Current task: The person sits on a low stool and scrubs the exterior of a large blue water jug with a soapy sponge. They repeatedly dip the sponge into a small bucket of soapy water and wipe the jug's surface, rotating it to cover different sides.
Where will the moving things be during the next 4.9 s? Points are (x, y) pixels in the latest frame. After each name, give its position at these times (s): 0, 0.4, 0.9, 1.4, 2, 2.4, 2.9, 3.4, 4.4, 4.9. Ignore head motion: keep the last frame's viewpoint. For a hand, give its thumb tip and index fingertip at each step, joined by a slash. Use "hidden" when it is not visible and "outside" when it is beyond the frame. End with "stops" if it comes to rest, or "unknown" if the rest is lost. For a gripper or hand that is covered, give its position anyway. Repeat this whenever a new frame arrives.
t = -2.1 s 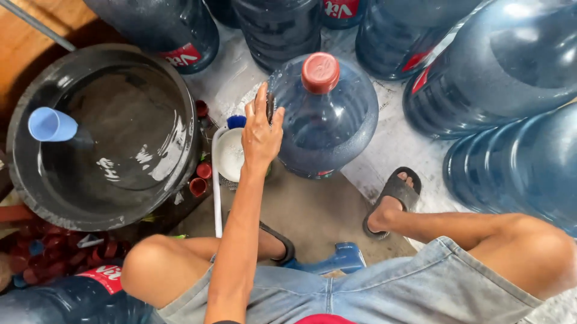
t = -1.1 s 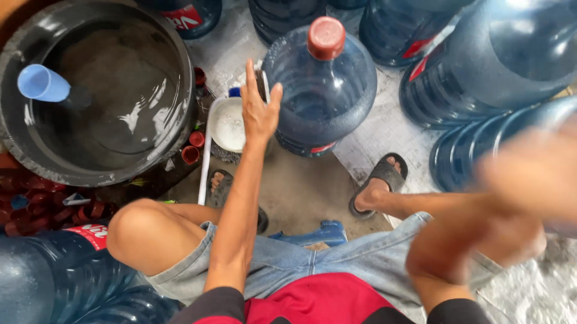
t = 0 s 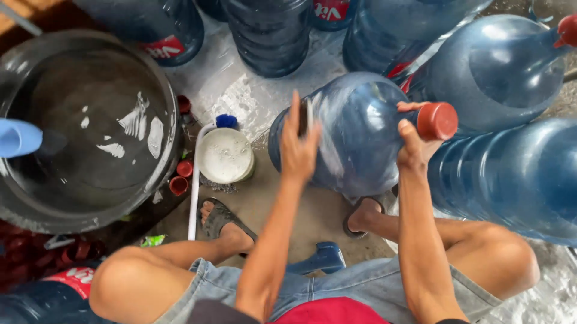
large blue water jug with red cap: (350, 133) (345, 131) (349, 128) (341, 133) (336, 144) (346, 138) (341, 120) (329, 111) (334, 114) (331, 116)
dark scrubbing sponge: (303, 117) (301, 125) (315, 157) (330, 144) (292, 87) (309, 97) (292, 109) (318, 155) (292, 150) (277, 121)
left hand: (323, 119)/(300, 88) (315, 129)/(291, 98) (330, 154)/(310, 123) (347, 156)/(353, 127) (304, 102)/(295, 79) (316, 109)/(304, 82) (307, 121)/(288, 97) (330, 154)/(329, 126) (308, 147)/(279, 129) (293, 130)/(268, 110)
right hand: (401, 121)/(412, 106) (393, 116)/(402, 104) (393, 119)/(412, 104) (373, 131)/(391, 112) (372, 145)/(385, 129) (410, 136)/(425, 121) (386, 107)/(389, 101) (360, 96)/(370, 89) (366, 103)/(388, 91) (368, 106)/(382, 100)

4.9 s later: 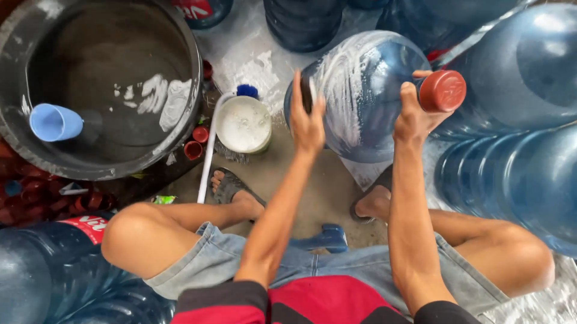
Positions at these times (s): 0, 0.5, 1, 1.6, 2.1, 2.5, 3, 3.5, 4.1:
large blue water jug with red cap: (361, 96) (361, 96) (358, 98) (369, 120) (361, 126) (362, 112) (358, 122) (360, 115) (364, 102)
dark scrubbing sponge: (307, 94) (319, 74) (328, 83) (331, 153) (326, 140) (325, 130) (336, 90) (327, 132) (332, 114)
left hand: (322, 105)/(298, 82) (336, 86)/(322, 56) (344, 93)/(340, 58) (339, 155)/(322, 128) (336, 147)/(318, 117) (338, 135)/(317, 104) (347, 101)/(332, 64) (338, 137)/(318, 105) (343, 118)/(333, 82)
right hand: (404, 86)/(421, 81) (391, 75)/(404, 71) (378, 87)/(393, 79) (440, 109)/(486, 108) (444, 111)/(463, 103) (443, 113)/(456, 99) (449, 120)/(457, 103) (440, 100)/(461, 96) (431, 102)/(452, 89)

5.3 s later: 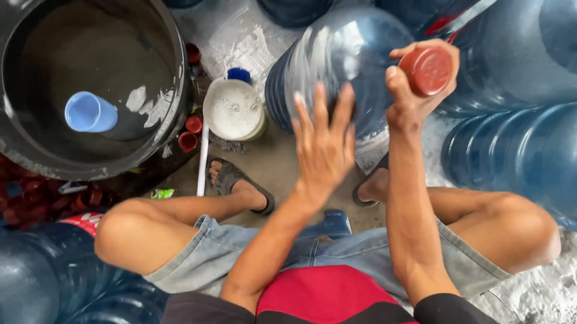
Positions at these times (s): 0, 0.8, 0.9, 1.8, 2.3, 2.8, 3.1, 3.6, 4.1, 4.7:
large blue water jug with red cap: (343, 76) hidden hidden (349, 89) (347, 101) (361, 101) (360, 101) (360, 99) (362, 97) (361, 103)
dark scrubbing sponge: (334, 112) (304, 77) (314, 110) (315, 99) (305, 64) (310, 97) (314, 54) (330, 25) (345, 62) (342, 131)
left hand: (347, 120)/(345, 87) (322, 90)/(293, 59) (340, 123)/(311, 94) (332, 99)/(300, 70) (319, 81)/(298, 47) (323, 113)/(301, 80) (325, 71)/(310, 38) (339, 47)/(327, 3) (356, 79)/(350, 35) (357, 133)/(357, 100)

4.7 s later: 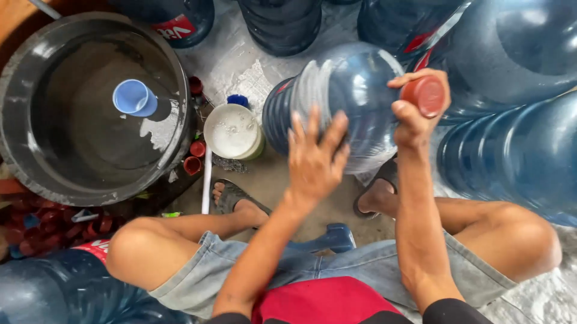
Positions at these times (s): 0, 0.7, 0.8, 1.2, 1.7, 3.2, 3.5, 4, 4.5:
large blue water jug with red cap: (343, 108) (315, 98) (313, 91) (315, 92) (331, 107) (345, 126) (342, 110) (346, 106) (336, 103)
dark scrubbing sponge: (328, 135) (304, 109) (325, 142) (320, 143) (306, 120) (302, 96) (319, 159) (331, 151) (316, 109)
left hand: (343, 136)/(339, 105) (315, 123)/(295, 90) (325, 145)/(313, 115) (323, 146)/(318, 118) (323, 126)/(313, 94) (312, 109)/(292, 78) (327, 161)/(303, 134) (336, 148)/(318, 118) (327, 111)/(314, 76)
right hand: (392, 102)/(410, 78) (309, 82)/(339, 65) (308, 78)/(337, 57) (313, 78)/(341, 57) (348, 102)/(381, 84) (435, 119)/(455, 97) (432, 92)/(454, 86) (433, 89)/(440, 78) (403, 87)/(418, 72)

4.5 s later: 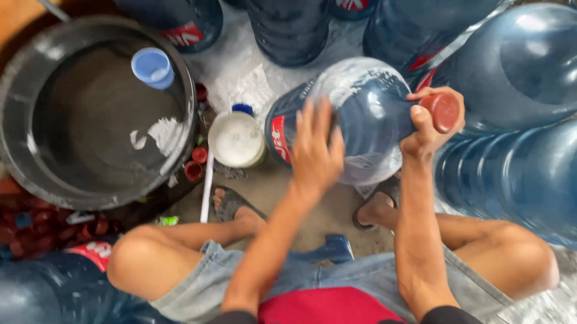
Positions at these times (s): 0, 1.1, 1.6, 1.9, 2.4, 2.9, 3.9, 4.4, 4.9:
large blue water jug with red cap: (347, 120) (346, 110) (339, 110) (331, 124) (326, 118) (313, 106) (324, 122) (326, 144) (322, 136)
dark scrubbing sponge: (326, 124) (320, 119) (357, 135) (355, 74) (333, 136) (293, 117) (301, 147) (290, 148) (316, 144)
left hand: (337, 126)/(326, 93) (332, 127)/(318, 95) (354, 138)/(344, 106) (352, 89)/(348, 56) (339, 147)/(341, 120) (305, 123)/(295, 97) (306, 148)/(297, 124) (300, 157)/(285, 134) (365, 156)/(365, 136)
right hand: (414, 107)/(429, 92) (410, 82)/(436, 75) (384, 92)/(403, 83) (369, 100)/(391, 92) (345, 84)/(374, 75) (300, 75)/(325, 56) (309, 130)/(314, 84) (281, 118)/(316, 88) (285, 94)/(315, 67)

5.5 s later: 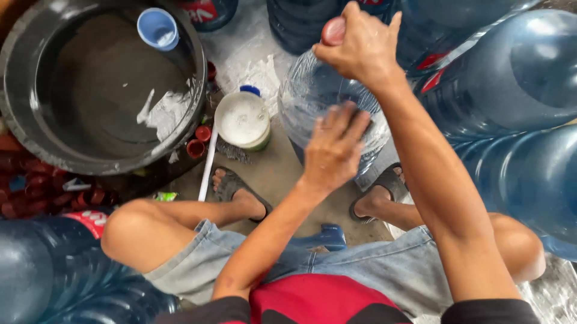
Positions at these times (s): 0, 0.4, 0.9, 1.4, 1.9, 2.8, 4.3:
large blue water jug with red cap: (334, 103) (360, 103) (364, 87) (372, 97) (371, 99) (364, 101) (365, 108)
dark scrubbing sponge: (358, 121) (250, 103) (254, 120) (334, 76) (329, 103) (333, 134) (332, 134)
left hand: (350, 135)/(354, 107) (255, 106)/(251, 105) (255, 118)/(250, 108) (339, 87)/(335, 56) (337, 109)/(325, 84) (347, 137)/(326, 113) (338, 133)/(326, 111)
right hand: (317, 46)/(348, 23) (386, 18)/(406, 11) (434, 1)/(456, 4) (465, 31)/(483, 26) (458, 30)/(474, 27) (456, 44)/(477, 45) (467, 93)/(466, 99)

